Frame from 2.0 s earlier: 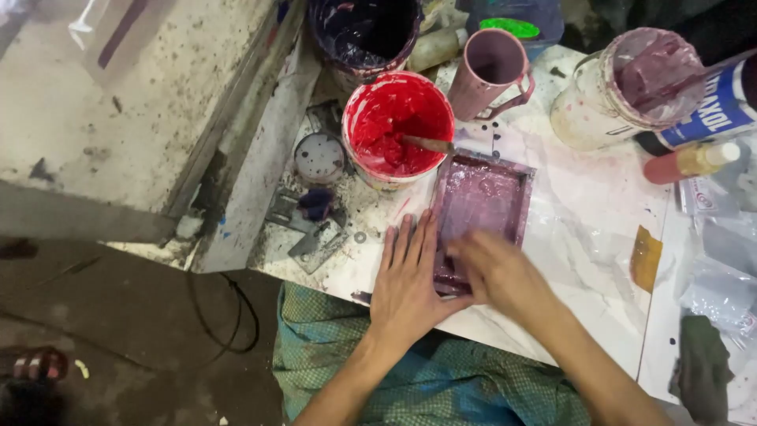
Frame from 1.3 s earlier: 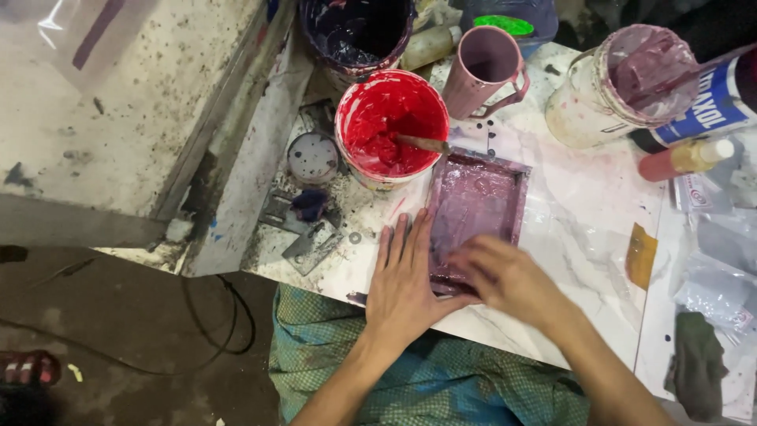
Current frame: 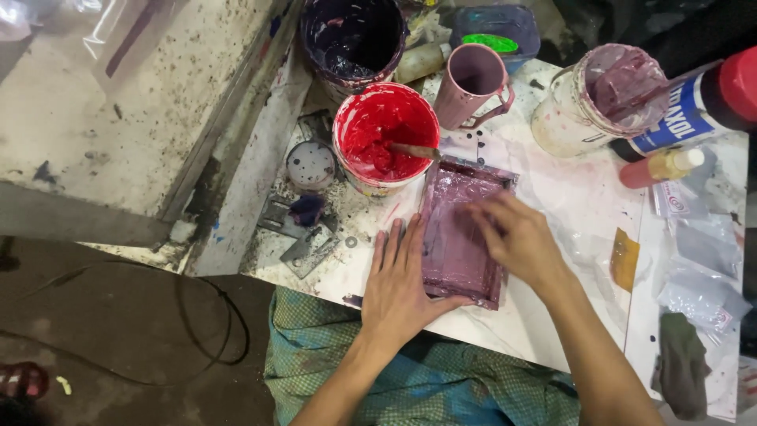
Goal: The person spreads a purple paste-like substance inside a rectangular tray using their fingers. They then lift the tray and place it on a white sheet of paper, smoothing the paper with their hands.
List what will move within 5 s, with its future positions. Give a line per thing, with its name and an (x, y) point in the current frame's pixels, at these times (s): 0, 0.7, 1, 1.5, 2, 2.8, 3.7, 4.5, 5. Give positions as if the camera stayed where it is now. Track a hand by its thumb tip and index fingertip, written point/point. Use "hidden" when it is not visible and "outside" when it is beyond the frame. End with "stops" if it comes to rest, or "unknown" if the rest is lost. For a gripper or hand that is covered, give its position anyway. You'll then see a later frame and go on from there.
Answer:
purple-stained rectangular screen frame (tray): (465, 232) (465, 232) (465, 232) (465, 232) (465, 232) (465, 232) (462, 231) (447, 202) (516, 243)
small orange squeegee: (472, 208) (496, 194) (502, 191) (482, 204) (489, 202) (501, 181) (561, 188) stops
left hand: (475, 306)/(423, 217) (477, 306)/(424, 220) (475, 306)/(424, 218) (477, 307)/(423, 219) (478, 306)/(422, 219) (479, 306)/(424, 221) (448, 300)/(436, 281) (419, 270)/(411, 260) (500, 314)/(488, 293)
right hand: (470, 217)/(466, 209) (506, 200)/(504, 186) (509, 198)/(508, 190) (486, 211)/(488, 196) (494, 209)/(497, 195) (511, 181)/(501, 173) (575, 207)/(560, 172) (578, 209)/(557, 176) (589, 272)/(577, 250)

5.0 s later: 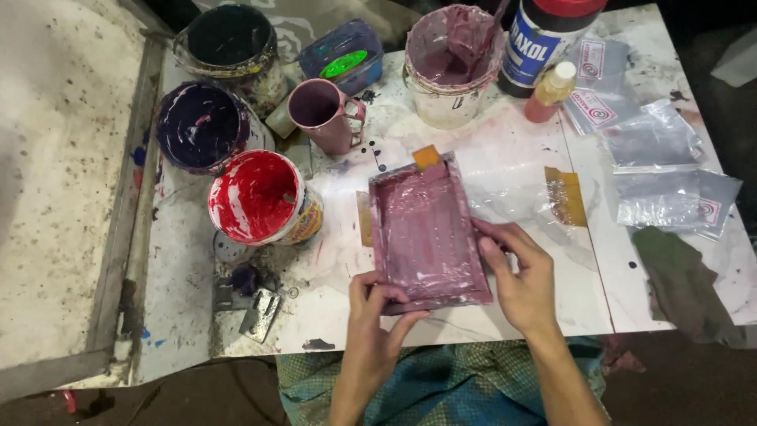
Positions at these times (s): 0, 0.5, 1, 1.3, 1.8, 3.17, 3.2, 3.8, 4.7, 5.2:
small orange squeegee: (428, 162) (428, 162) (428, 162) (428, 162) (428, 162) (428, 162) (428, 162) (425, 199) (417, 214) (421, 223)
left hand: (425, 313)/(406, 298) (435, 311)/(404, 267) (434, 310)/(403, 267) (434, 314)/(402, 270) (432, 314)/(404, 273) (375, 261)/(353, 224) (374, 261)/(352, 223) (463, 314)/(395, 265) (470, 306)/(386, 259) (470, 305)/(386, 261)
right hand: (482, 241)/(474, 221) (476, 254)/(478, 231) (476, 254)/(479, 231) (477, 256)/(480, 232) (474, 259)/(481, 237) (491, 215)/(484, 180) (488, 210)/(481, 175) (433, 209)/(426, 200) (435, 218)/(412, 207) (434, 230)/(427, 218)

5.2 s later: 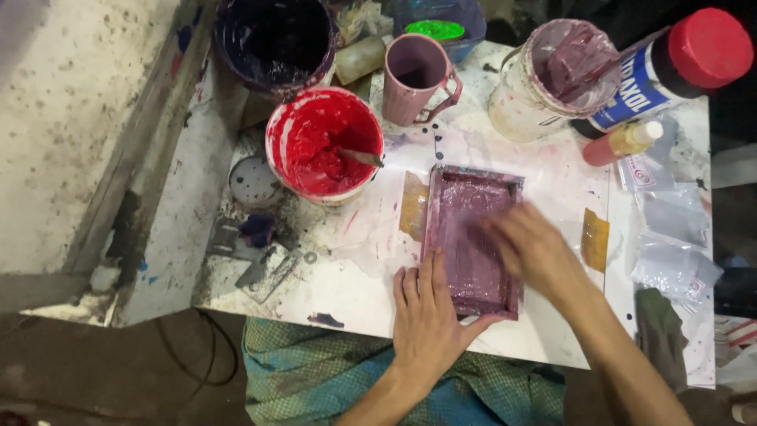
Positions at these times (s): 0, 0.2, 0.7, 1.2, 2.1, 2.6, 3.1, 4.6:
small orange squeegee: (480, 226) (470, 241) (475, 234) (476, 232) (477, 225) (501, 231) (490, 237) (495, 235)
right hand: (488, 237)/(483, 222) (482, 248)/(469, 233) (486, 241)/(472, 227) (488, 239)/(471, 228) (476, 238)/(470, 220) (501, 239)/(494, 224) (501, 236)/(489, 227) (503, 236)/(497, 225)

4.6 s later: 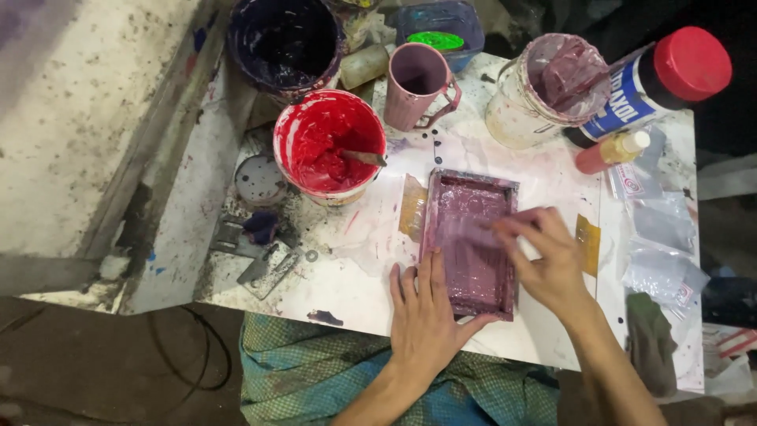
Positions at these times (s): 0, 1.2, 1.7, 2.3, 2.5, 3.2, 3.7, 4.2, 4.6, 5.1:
purple-stained rectangular screen frame (tray): (468, 245) (468, 245) (468, 245) (468, 242) (466, 242) (454, 220) (440, 211) (561, 251) (533, 263) (517, 249)
small orange squeegee: (492, 232) (507, 184) (569, 176) stops
left hand: (499, 318)/(436, 251) (501, 318)/(438, 252) (490, 325)/(447, 265) (452, 313)/(462, 281) (448, 313)/(456, 276) (438, 304)/(409, 238) (442, 287)/(399, 210) (460, 281)/(453, 253) (471, 283)/(450, 249) (469, 286)/(451, 254)
right hand: (499, 236)/(494, 226) (502, 184)/(508, 166) (569, 208)/(556, 176) (570, 207)/(546, 175) (570, 206)/(545, 175) (575, 207)/(549, 177) (501, 228)/(489, 219) (618, 308)/(616, 293) (585, 310)/(579, 292) (566, 297)/(566, 282)

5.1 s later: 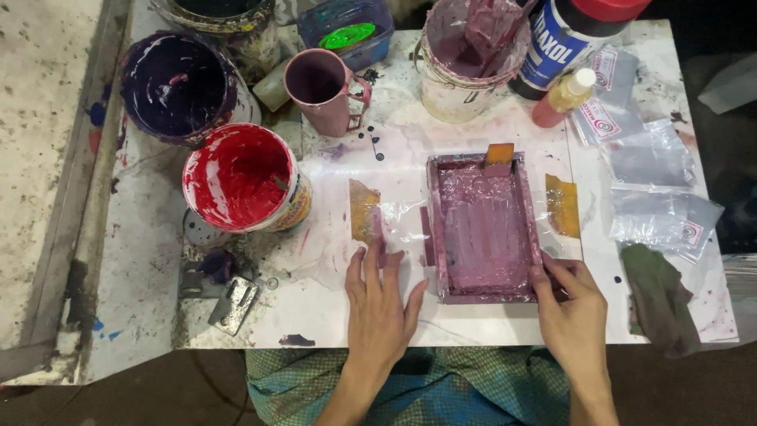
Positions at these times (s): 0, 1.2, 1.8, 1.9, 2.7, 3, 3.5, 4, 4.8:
small orange squeegee: (499, 159) (497, 159) (475, 194) (475, 193) (468, 233) (490, 203) (488, 224) (490, 266) (481, 216)
left hand: (425, 282)/(401, 254) (506, 304)/(432, 242) (500, 296)/(443, 240) (500, 296)/(444, 238) (502, 299)/(444, 238) stops
right hand: (537, 271)/(539, 254) (499, 168)/(500, 138) (482, 200)/(475, 187) (493, 208)/(475, 188) (488, 251)/(467, 231) (490, 215)/(485, 197) (510, 237)/(491, 215) (504, 277)/(487, 263) (490, 226)/(472, 209)

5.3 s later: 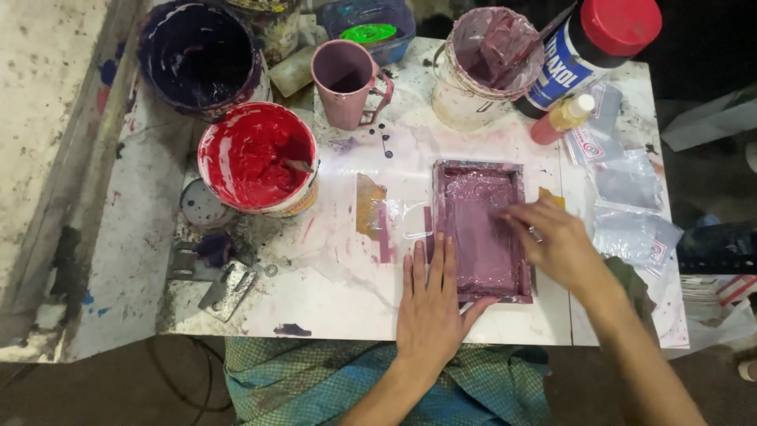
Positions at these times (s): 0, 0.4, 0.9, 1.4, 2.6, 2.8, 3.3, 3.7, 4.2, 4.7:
small orange squeegee: (498, 217) (493, 234) (490, 272) (494, 277) (491, 199) (491, 201) (507, 192) (500, 175) stops
left hand: (499, 301)/(450, 239) (498, 302)/(451, 240) (499, 301)/(451, 239) (499, 301)/(450, 239) (500, 301)/(452, 240) (500, 300)/(451, 239) (500, 302)/(451, 239) (499, 301)/(450, 239) (384, 253)/(370, 221) (374, 243)/(372, 210)
right hand: (507, 229)/(497, 213) (502, 239)/(490, 228) (502, 283)/(489, 266) (504, 291)/(491, 276) (494, 205)/(494, 194) (499, 206)/(498, 196) (514, 198)/(515, 182) (515, 178)/(506, 150) (521, 269)/(531, 255) (524, 278)/(532, 255)

